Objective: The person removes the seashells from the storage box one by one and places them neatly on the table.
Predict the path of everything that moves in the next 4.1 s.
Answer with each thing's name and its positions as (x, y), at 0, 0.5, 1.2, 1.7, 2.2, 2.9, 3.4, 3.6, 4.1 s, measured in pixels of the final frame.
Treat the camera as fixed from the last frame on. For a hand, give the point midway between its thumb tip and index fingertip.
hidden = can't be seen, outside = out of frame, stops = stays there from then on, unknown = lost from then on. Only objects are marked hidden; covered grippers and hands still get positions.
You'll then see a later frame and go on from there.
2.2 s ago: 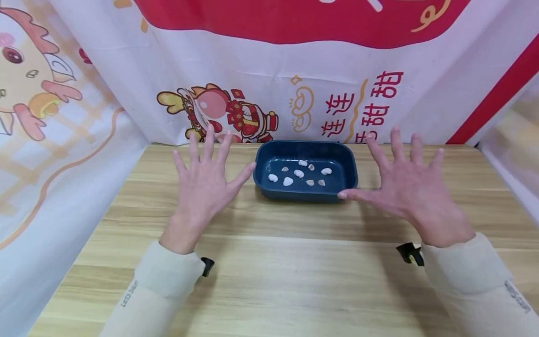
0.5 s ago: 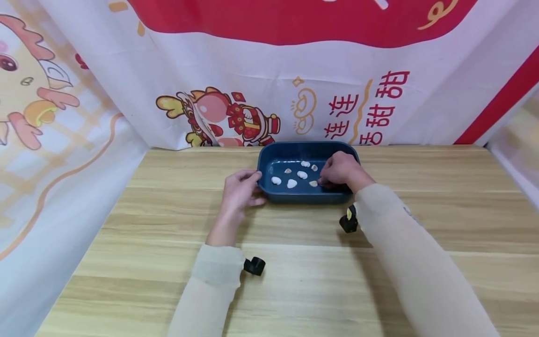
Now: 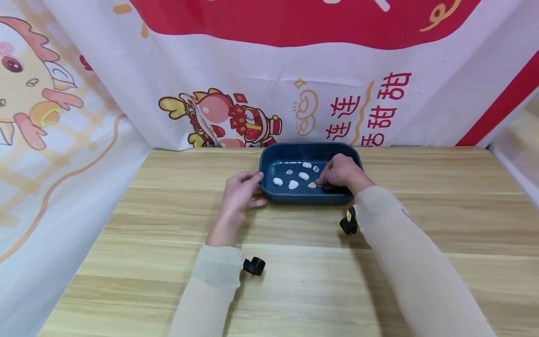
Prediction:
small gray-brown seashell: (319, 183) (319, 183) (318, 177) (320, 163) (314, 173) (303, 200) (298, 214) (293, 219) (287, 217)
right hand: (315, 181) (315, 181) (314, 176) (315, 162) (309, 172) (300, 195) (294, 210) (289, 214) (282, 213)

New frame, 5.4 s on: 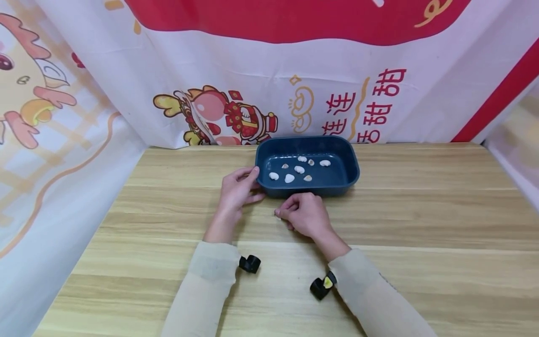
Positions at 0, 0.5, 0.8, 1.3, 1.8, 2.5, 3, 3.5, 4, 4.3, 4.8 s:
right hand: (274, 212) (276, 212) (282, 214) (292, 214) (301, 192) (301, 171) (302, 174) stops

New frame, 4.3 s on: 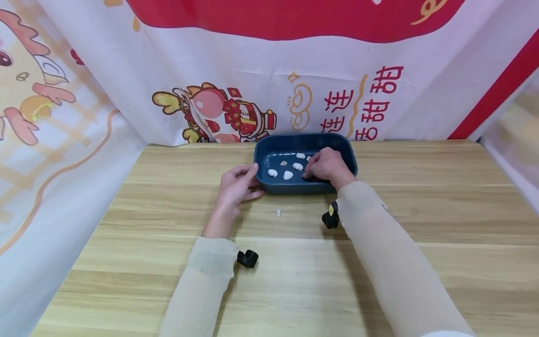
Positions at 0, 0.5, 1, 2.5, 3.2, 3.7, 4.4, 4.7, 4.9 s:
small beige seashell: (306, 176) (304, 176) (305, 174) (304, 184) (305, 216) stops
right hand: (301, 173) (301, 174) (300, 170) (301, 181) (303, 212) stops

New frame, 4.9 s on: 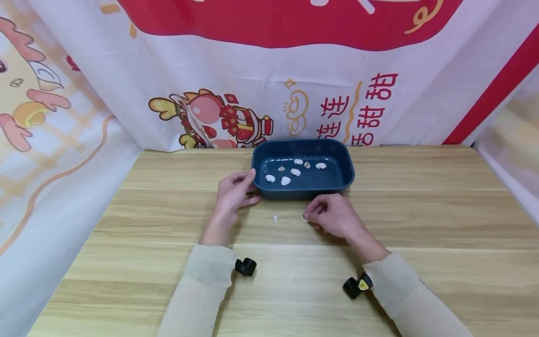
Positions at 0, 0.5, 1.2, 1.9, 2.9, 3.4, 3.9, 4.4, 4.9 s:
right hand: (302, 214) (301, 215) (301, 214) (302, 210) (286, 173) (283, 174) (283, 178) stops

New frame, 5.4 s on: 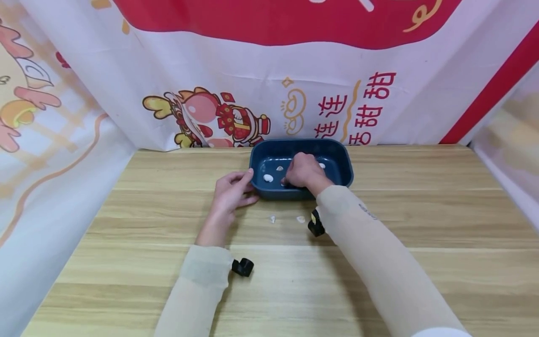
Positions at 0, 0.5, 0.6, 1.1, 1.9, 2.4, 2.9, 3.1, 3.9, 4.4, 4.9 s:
white fan-shaped seashell: (284, 182) (284, 182) (283, 182) (282, 182) (284, 178) (286, 178) (286, 174) (289, 172) (312, 207) (319, 223) (322, 224)
right hand: (281, 181) (280, 180) (279, 179) (279, 180) (280, 175) (279, 174) (281, 169) (284, 168) (307, 200) (312, 218) (315, 216)

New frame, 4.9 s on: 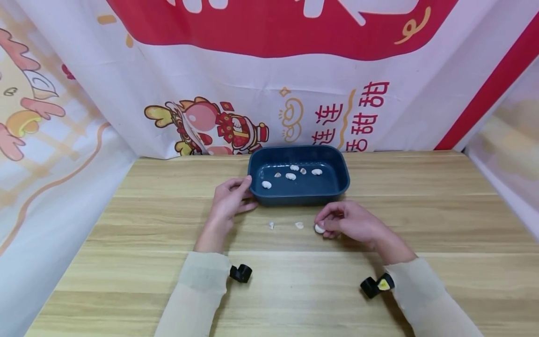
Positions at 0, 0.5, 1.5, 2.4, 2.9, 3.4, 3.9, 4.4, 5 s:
right hand: (312, 221) (315, 221) (322, 215) (321, 218) (322, 219) (322, 217) (321, 194) (307, 173) (292, 172)

